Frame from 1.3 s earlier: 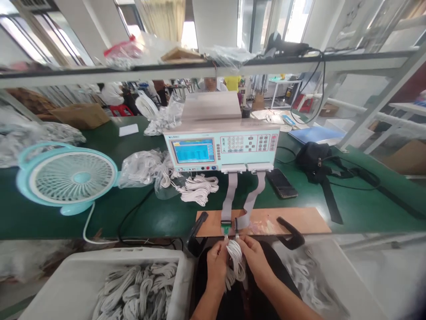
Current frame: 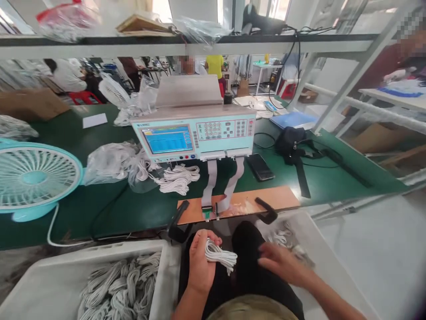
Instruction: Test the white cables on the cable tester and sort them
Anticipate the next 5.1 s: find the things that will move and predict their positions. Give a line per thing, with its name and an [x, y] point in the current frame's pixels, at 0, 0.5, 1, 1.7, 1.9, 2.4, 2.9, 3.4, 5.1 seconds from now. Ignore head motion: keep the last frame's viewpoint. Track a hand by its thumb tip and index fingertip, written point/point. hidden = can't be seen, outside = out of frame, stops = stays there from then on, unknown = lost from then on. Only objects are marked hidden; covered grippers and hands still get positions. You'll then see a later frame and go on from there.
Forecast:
coiled white cable: [220, 256] [235, 244] [219, 258] [216, 238] stops
left hand: [206, 231]/[209, 240] [233, 272]/[234, 254] [216, 243]/[219, 247] [211, 229]/[214, 229] [211, 228]/[215, 230] [207, 224]/[210, 233] stops
right hand: [263, 257]/[261, 250] [240, 249]/[237, 251] [228, 261]/[224, 255] [218, 223]/[218, 229] [218, 223]/[220, 230] [216, 220]/[216, 226] stops

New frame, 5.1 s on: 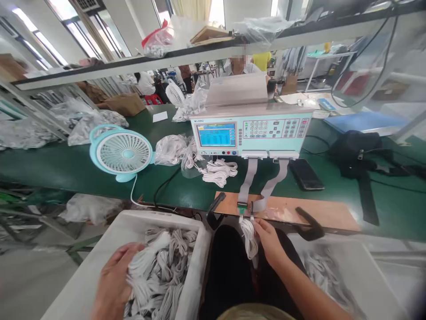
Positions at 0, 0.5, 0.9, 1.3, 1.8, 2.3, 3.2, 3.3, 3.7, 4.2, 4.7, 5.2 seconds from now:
coiled white cable: [249, 236] [250, 237] [301, 273] hidden hidden hidden hidden hidden hidden hidden hidden hidden
coiled white cable: hidden [237, 238] [254, 259] [283, 251] [283, 277] [267, 272] [250, 248] [250, 247] [251, 237] stops
coiled white cable: hidden [231, 257] [243, 284] [267, 270] [255, 256] [240, 270] [248, 272] [248, 270] [242, 261] [237, 256] [242, 251] [240, 252]
right hand: [251, 221]/[251, 227] [252, 221]/[253, 228] [293, 253]/[298, 261] [284, 255]/[275, 252] [273, 262]/[268, 257] [262, 253]/[259, 256] [255, 244]/[251, 241] [255, 243]/[253, 242] [254, 224]/[256, 230] [252, 220]/[253, 227] [252, 219]/[253, 225] [251, 219]/[249, 224]

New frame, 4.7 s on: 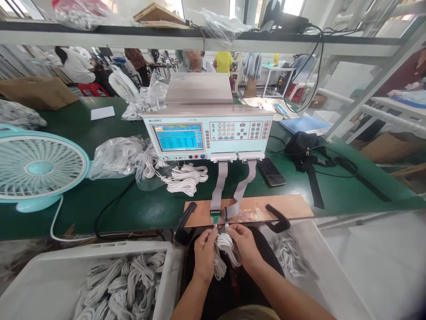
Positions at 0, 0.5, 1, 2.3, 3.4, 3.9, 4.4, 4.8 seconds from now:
coiled white cable: [219, 266] [217, 267] hidden [243, 264] [234, 272] [227, 246] stops
left hand: [217, 229]/[219, 237] [219, 226]/[220, 235] [220, 226]/[220, 234] [247, 288]/[250, 282] [228, 258]/[234, 249] [222, 236]/[223, 237] [219, 231]/[220, 242] [218, 230]/[218, 239]
right hand: [227, 228]/[228, 233] [226, 228]/[224, 233] [226, 229]/[225, 234] [241, 262]/[243, 262] [232, 255]/[229, 256] [229, 230]/[230, 239] [227, 227]/[226, 235] [226, 228]/[223, 233]

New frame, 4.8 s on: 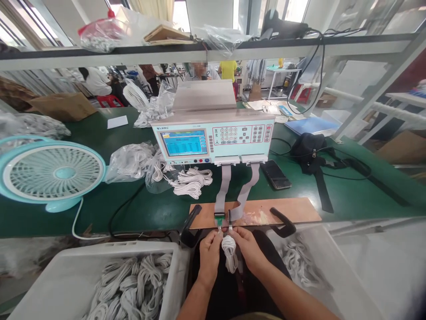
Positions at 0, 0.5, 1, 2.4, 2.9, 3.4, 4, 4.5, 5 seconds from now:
coiled white cable: [230, 252] [229, 252] [229, 250] [227, 250] [228, 249] [224, 251] [233, 255] [233, 266] hidden
coiled white cable: hidden hidden hidden hidden hidden outside [226, 278] [221, 277] [246, 275]
coiled white cable: hidden hidden hidden hidden hidden outside [211, 299] [210, 290] [228, 303]
left hand: [222, 232]/[222, 241] [222, 233]/[224, 240] [221, 232]/[223, 239] [222, 231]/[227, 242] outside/[148, 312] [109, 317]/[101, 299] [224, 257]/[225, 244] [224, 263]/[228, 250] [239, 255]/[241, 254]
right hand: [229, 230]/[227, 235] [229, 231]/[227, 236] [230, 230]/[227, 235] [230, 232]/[228, 237] [228, 234]/[227, 232] [227, 232]/[226, 236] [230, 231]/[231, 239] [230, 239]/[233, 250] [251, 264]/[249, 262]

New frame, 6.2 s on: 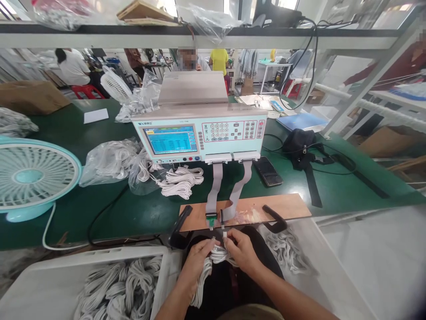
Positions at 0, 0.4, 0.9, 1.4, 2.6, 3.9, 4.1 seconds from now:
coiled white cable: [222, 255] [222, 253] [221, 250] [222, 250] [248, 267] hidden hidden
coiled white cable: [200, 284] [203, 273] [203, 270] [209, 268] [219, 286] [224, 275] [219, 274]
left hand: [216, 239]/[219, 244] [217, 239]/[219, 245] [213, 234]/[214, 245] [213, 233]/[218, 238] [213, 242]/[221, 250] [218, 256]/[220, 259] [216, 251]/[216, 256]
right hand: [226, 237]/[226, 244] [225, 235]/[222, 239] [222, 233]/[223, 239] [222, 233]/[220, 238] [244, 246]/[248, 253] [232, 269]/[224, 266] [229, 271]/[219, 264]

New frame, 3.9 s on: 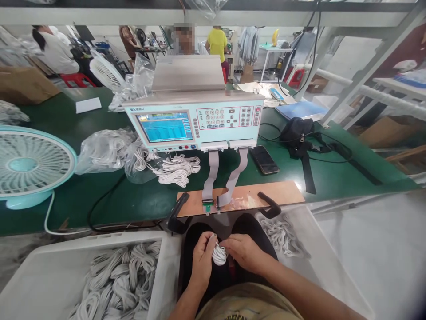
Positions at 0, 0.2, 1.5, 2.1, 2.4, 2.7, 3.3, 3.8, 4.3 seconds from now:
coiled white cable: [219, 254] [215, 254] [219, 233] stops
left hand: [214, 238]/[215, 241] [212, 233]/[212, 238] [209, 219]/[211, 230] [208, 218]/[208, 229] [209, 217]/[214, 222] [208, 217]/[212, 223] [131, 249]/[136, 244] [91, 308]/[93, 295] outside
right hand: [227, 249]/[220, 247] [223, 250]/[215, 245] [217, 215]/[218, 221] [217, 216]/[217, 221] [218, 216]/[217, 221] [217, 216]/[216, 221] stops

